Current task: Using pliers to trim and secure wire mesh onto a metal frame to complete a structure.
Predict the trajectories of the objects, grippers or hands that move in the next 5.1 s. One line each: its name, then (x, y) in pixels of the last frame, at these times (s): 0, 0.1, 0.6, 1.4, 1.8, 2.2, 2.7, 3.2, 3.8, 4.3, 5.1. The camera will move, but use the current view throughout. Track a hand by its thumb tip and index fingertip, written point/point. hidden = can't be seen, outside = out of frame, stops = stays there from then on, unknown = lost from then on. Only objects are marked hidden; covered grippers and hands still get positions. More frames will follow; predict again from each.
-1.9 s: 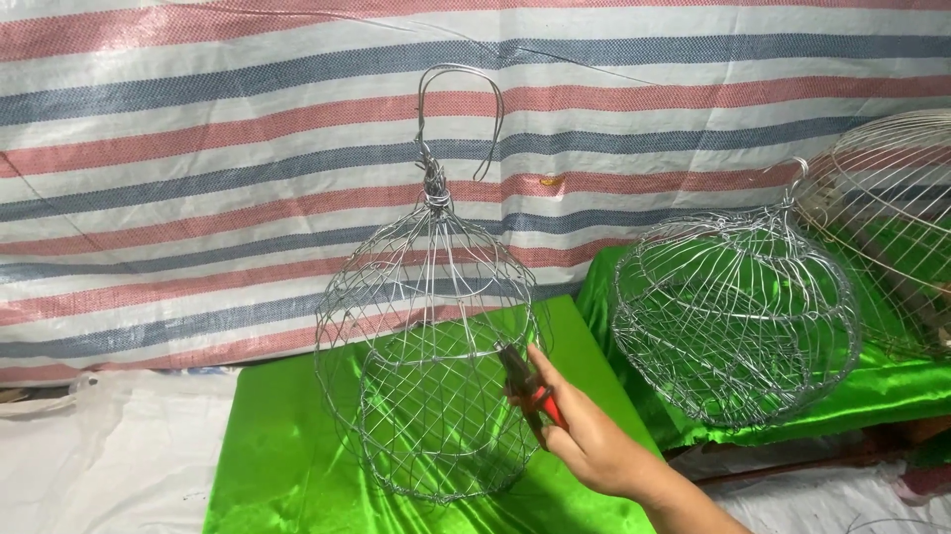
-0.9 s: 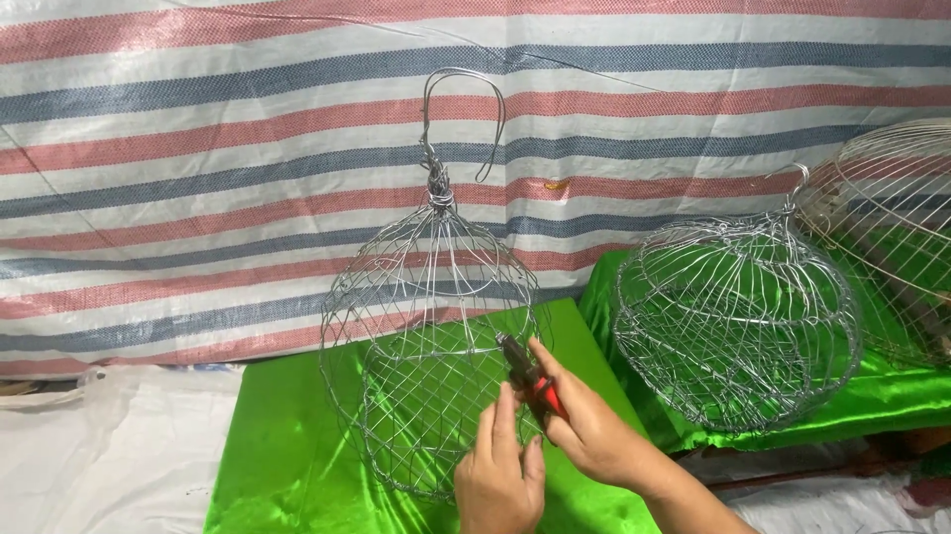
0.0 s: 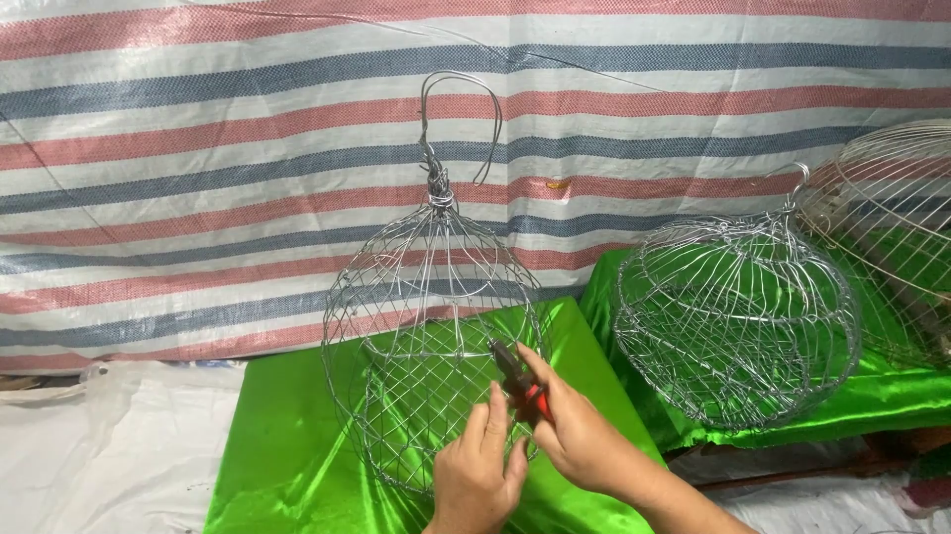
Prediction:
red and black pliers: (523, 386) (521, 392) (560, 430) (496, 454) (517, 433) (517, 443) (566, 443) (620, 461) (574, 503) outside outside
wire mesh cage with large hook: (437, 349) (435, 347) (439, 346) (436, 341) (435, 344) (440, 344) (433, 346) (395, 302) (415, 366) (408, 372) (412, 362)
left hand: (524, 434)/(499, 389) (525, 434)/(497, 385) (467, 397)/(400, 347) (460, 373)/(418, 329) (461, 366)/(431, 342) (484, 378)/(432, 344) (423, 368)/(396, 345) (274, 349)/(263, 322) (322, 386)/(312, 362) (307, 489)/(267, 471) (271, 433)/(272, 437)
right hand: (538, 420)/(518, 346) (531, 424)/(522, 344) (571, 476)/(552, 388) (517, 500)/(475, 442) (528, 480)/(509, 419) (526, 489)/(511, 417) (586, 491)/(556, 425) (638, 510)/(612, 446) outside/(569, 487) outside/(560, 531) outside

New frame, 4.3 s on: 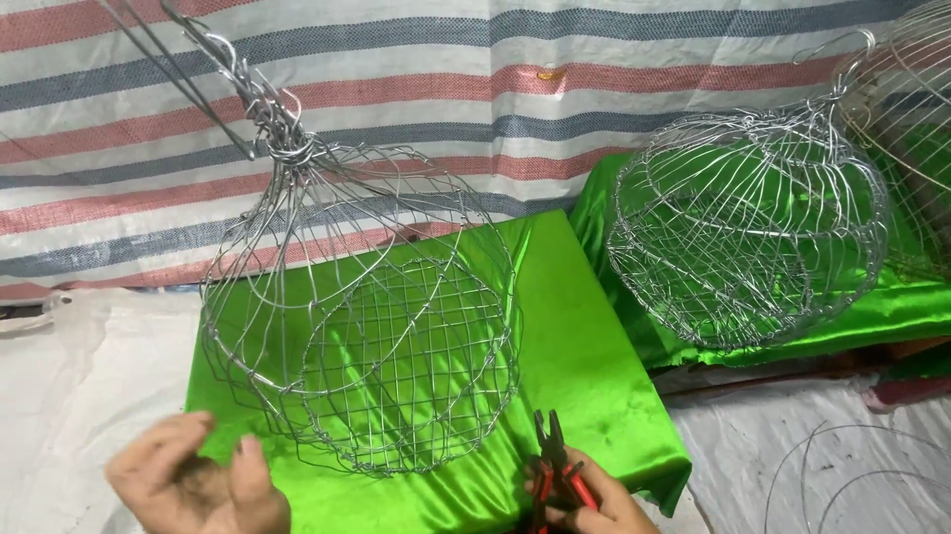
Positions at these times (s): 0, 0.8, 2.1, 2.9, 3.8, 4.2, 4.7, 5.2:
red and black pliers: (556, 466) (564, 472) (541, 452) (544, 431) (557, 466) (547, 451) (532, 436) (533, 434)
wire mesh cage with large hook: (366, 309) (369, 297) (418, 297) stops
left hand: (251, 446)/(198, 431) (187, 394)/(197, 394) (475, 450)/(421, 435) (480, 430)/(465, 419) (464, 427)/(455, 425) (466, 427)/(458, 427) (469, 428)/(456, 433) (469, 426)/(457, 435)
right hand: (558, 516)/(541, 454) (560, 530)/(530, 487) (552, 520)/(522, 466) (552, 489)/(533, 462) outside/(550, 513) (542, 512)/(546, 493) (523, 494)/(520, 477) (524, 491)/(531, 479)

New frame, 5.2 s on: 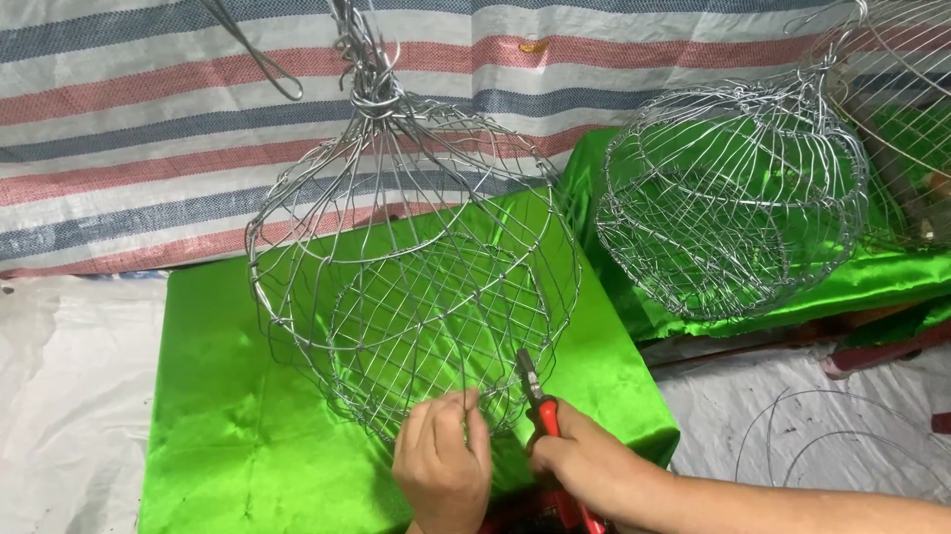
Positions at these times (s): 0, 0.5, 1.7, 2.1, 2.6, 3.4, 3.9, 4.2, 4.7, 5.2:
red and black pliers: (539, 402) (553, 399) (546, 404) (549, 414) (590, 448) (580, 470) (580, 460) (578, 455) stops
wire mesh cage with large hook: (415, 270) (419, 271) (422, 266) (420, 262) (419, 262) (419, 262) (417, 251) (400, 244) stops
left hand: (476, 397)/(465, 406) (477, 394)/(465, 402) (479, 390)/(469, 400) (481, 391)/(470, 395) (485, 468)/(480, 462) (489, 479)/(462, 439) (462, 453)/(453, 432) (414, 436)/(415, 420) (431, 445)/(396, 425) (432, 446)/(396, 422)
right hand: (533, 458)/(539, 447) (566, 457)/(537, 425) (563, 454)/(547, 442) (569, 466)/(535, 397) (611, 505)/(575, 451) (584, 513)/(561, 471) (597, 526)/(562, 468) (593, 527)/(560, 468) (597, 518)/(561, 460) (588, 499)/(560, 455)

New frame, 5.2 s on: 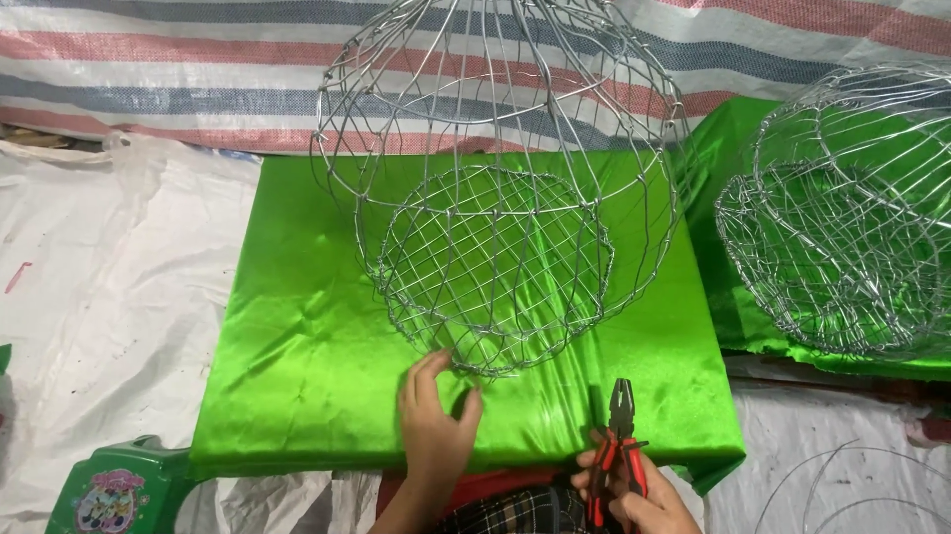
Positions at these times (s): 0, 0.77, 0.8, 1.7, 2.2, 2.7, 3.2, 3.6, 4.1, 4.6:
red and black pliers: (620, 439) (616, 435) (616, 435) (593, 421) (557, 406) (555, 408) (553, 412) (553, 409) (558, 405) (575, 396)
wire mesh cage with large hook: (499, 181) (500, 176) (499, 175) (509, 179) (510, 178) (520, 181) (509, 183) (500, 187) (477, 180) (503, 182)
left hand: (475, 392)/(445, 359) (464, 363)/(471, 357) (463, 360)/(471, 355) (462, 359)/(465, 358) (471, 360)/(472, 360) (469, 370)/(466, 361) (453, 365)/(458, 366) (437, 365)/(442, 371) (416, 370)/(423, 374) (428, 369)/(427, 370)
right hand: (617, 490)/(598, 438) (610, 494)/(595, 437) (610, 493)/(595, 437) (600, 475)/(577, 427) (563, 454)/(538, 430) (555, 447)/(537, 432) (556, 449)/(539, 443) (553, 430)/(544, 411) (559, 423)/(546, 400) (537, 408)/(532, 391)

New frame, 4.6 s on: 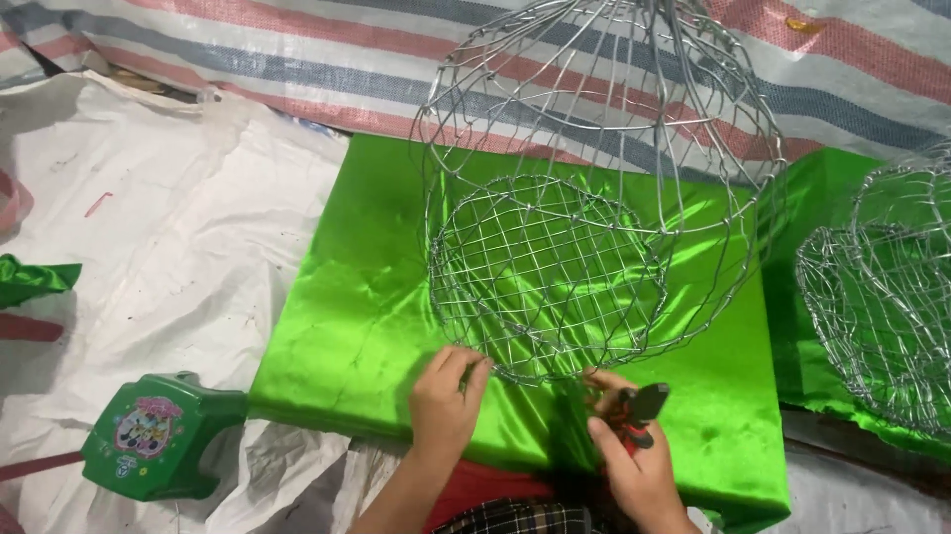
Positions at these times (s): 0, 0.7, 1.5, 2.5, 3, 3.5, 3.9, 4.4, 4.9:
red and black pliers: (632, 415) (609, 393) (570, 420) (552, 391) (573, 387) (586, 393) (594, 391) (577, 410) (543, 405)
left hand: (485, 361)/(483, 361) (490, 366)/(492, 366) (445, 359)/(448, 351) (488, 350)/(491, 362) (500, 351)/(503, 369) (507, 354)/(495, 361) (511, 356)/(502, 360) (512, 368)/(510, 373) (510, 367)/(511, 369)
right hand: (591, 420)/(586, 402) (577, 387)/(575, 372) (551, 421)/(554, 379) (532, 401)/(524, 381) (547, 389)/(545, 379) (557, 392)/(556, 377) (559, 391)/(558, 387) (572, 422)/(569, 397) (562, 425)/(558, 408)

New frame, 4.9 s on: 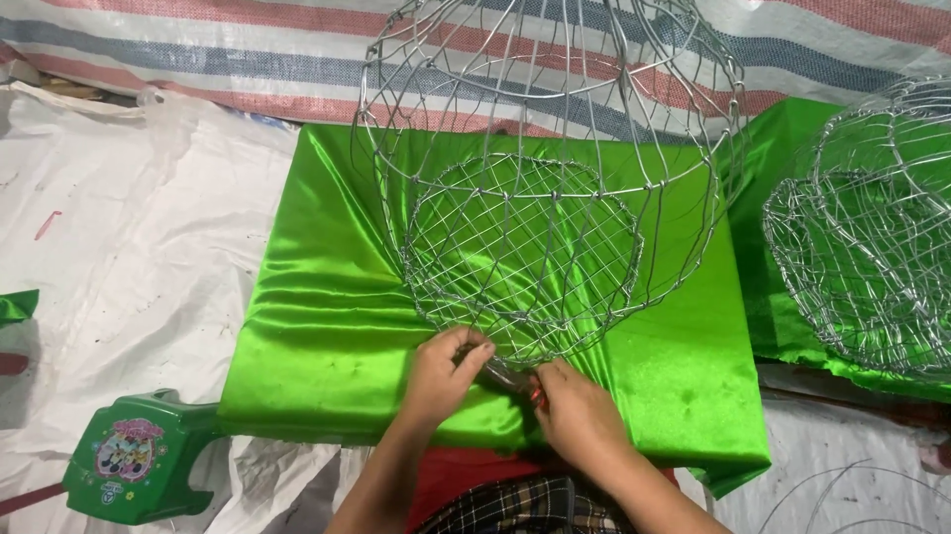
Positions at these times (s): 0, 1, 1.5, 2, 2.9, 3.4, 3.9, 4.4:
red and black pliers: (523, 386) (537, 392) (612, 406) (628, 466) (613, 464) (612, 463) (611, 463) (643, 456)
left hand: (485, 352)/(487, 354) (486, 359)/(492, 351) (454, 380)/(456, 374) (523, 378)/(531, 354) (516, 356)/(521, 342) (517, 336)/(493, 302) (520, 343)/(523, 344) (496, 362)/(503, 355)
right hand: (544, 404)/(538, 387) (548, 408)/(535, 391) (585, 421)/(571, 404) (605, 487)/(591, 435) (600, 487)/(586, 439) (598, 483)/(585, 440) (596, 482)/(584, 438) (612, 468)/(603, 422)

